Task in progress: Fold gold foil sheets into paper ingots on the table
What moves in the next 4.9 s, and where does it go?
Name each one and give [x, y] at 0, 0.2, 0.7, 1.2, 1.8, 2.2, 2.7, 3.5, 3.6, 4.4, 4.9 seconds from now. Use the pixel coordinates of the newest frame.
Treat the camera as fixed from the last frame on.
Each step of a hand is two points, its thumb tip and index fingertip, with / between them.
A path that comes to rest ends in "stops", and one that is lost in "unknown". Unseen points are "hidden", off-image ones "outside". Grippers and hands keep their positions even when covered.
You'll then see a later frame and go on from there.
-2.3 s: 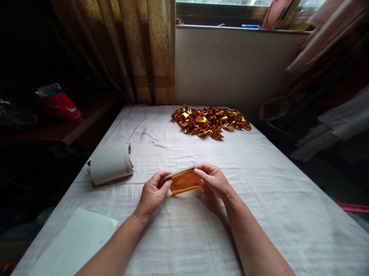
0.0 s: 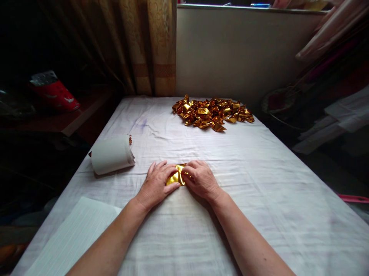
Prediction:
left hand: [177, 184]/[179, 172] [178, 185]/[178, 172] [172, 186]/[178, 171] [168, 181]/[177, 168] [172, 183]/[172, 167] [171, 185]/[171, 180] [170, 182]/[170, 180] [170, 182]/[169, 183] stops
right hand: [182, 174]/[183, 176] [180, 180]/[183, 178] [192, 179]/[191, 176] [192, 179]/[190, 177] [192, 179]/[191, 177] [189, 183]/[191, 179] [189, 181]/[189, 178] [191, 177]/[191, 179] stops

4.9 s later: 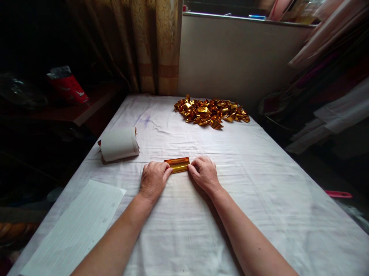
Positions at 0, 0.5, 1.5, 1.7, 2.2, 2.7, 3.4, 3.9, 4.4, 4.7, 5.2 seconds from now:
left hand: [171, 169]/[169, 172] [171, 169]/[168, 171] [166, 167]/[166, 168] [178, 179]/[181, 172] [179, 181]/[181, 170] [170, 182]/[173, 174] [167, 177]/[168, 172] [174, 181]/[177, 172] [172, 179]/[175, 172] [170, 178]/[173, 173] [165, 172]/[165, 172]
right hand: [189, 165]/[191, 169] [189, 165]/[191, 169] [183, 167]/[188, 167] [183, 167]/[188, 167] [182, 165]/[189, 166] [188, 165]/[189, 164] [188, 165]/[188, 164] [179, 165]/[187, 164] [194, 163]/[191, 162] [184, 173]/[183, 168] [185, 167]/[185, 170]

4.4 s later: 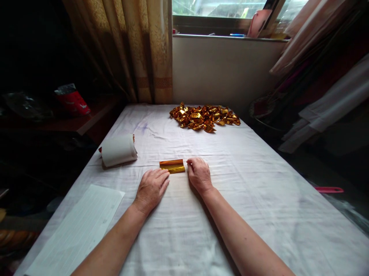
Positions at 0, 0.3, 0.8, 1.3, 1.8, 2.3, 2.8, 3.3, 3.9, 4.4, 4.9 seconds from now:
gold foil sheet with white backing: [172, 166] [171, 168] [170, 173] [170, 179] [169, 176] [170, 177] [171, 177] [170, 174] [168, 169] [171, 165] [168, 167]
left hand: [167, 180]/[170, 174] [166, 180]/[169, 175] [160, 174]/[161, 174] [160, 174]/[161, 170] [157, 173]/[162, 169] [157, 174]/[161, 168] [158, 172]/[160, 170] [155, 169]/[157, 174] [152, 168]/[154, 175] [161, 177]/[161, 176] [172, 185]/[170, 167]
right hand: [188, 165]/[186, 165] [179, 175]/[178, 170] [179, 169]/[179, 172] [179, 169]/[179, 172] [180, 169]/[179, 172] [181, 168]/[179, 171] [182, 166]/[179, 171] [186, 161]/[181, 170] [182, 165]/[180, 165] [184, 165]/[185, 159] [177, 170]/[177, 158]

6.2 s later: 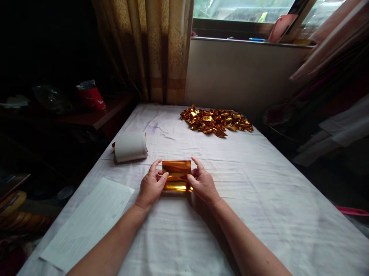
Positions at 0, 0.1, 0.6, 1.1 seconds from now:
left hand: [167, 173]/[163, 162] [167, 175]/[165, 161] [181, 192]/[183, 179] [178, 188]/[183, 180]
right hand: [189, 175]/[190, 158] [190, 176]/[191, 159] [191, 175]/[192, 158] [190, 186]/[183, 179]

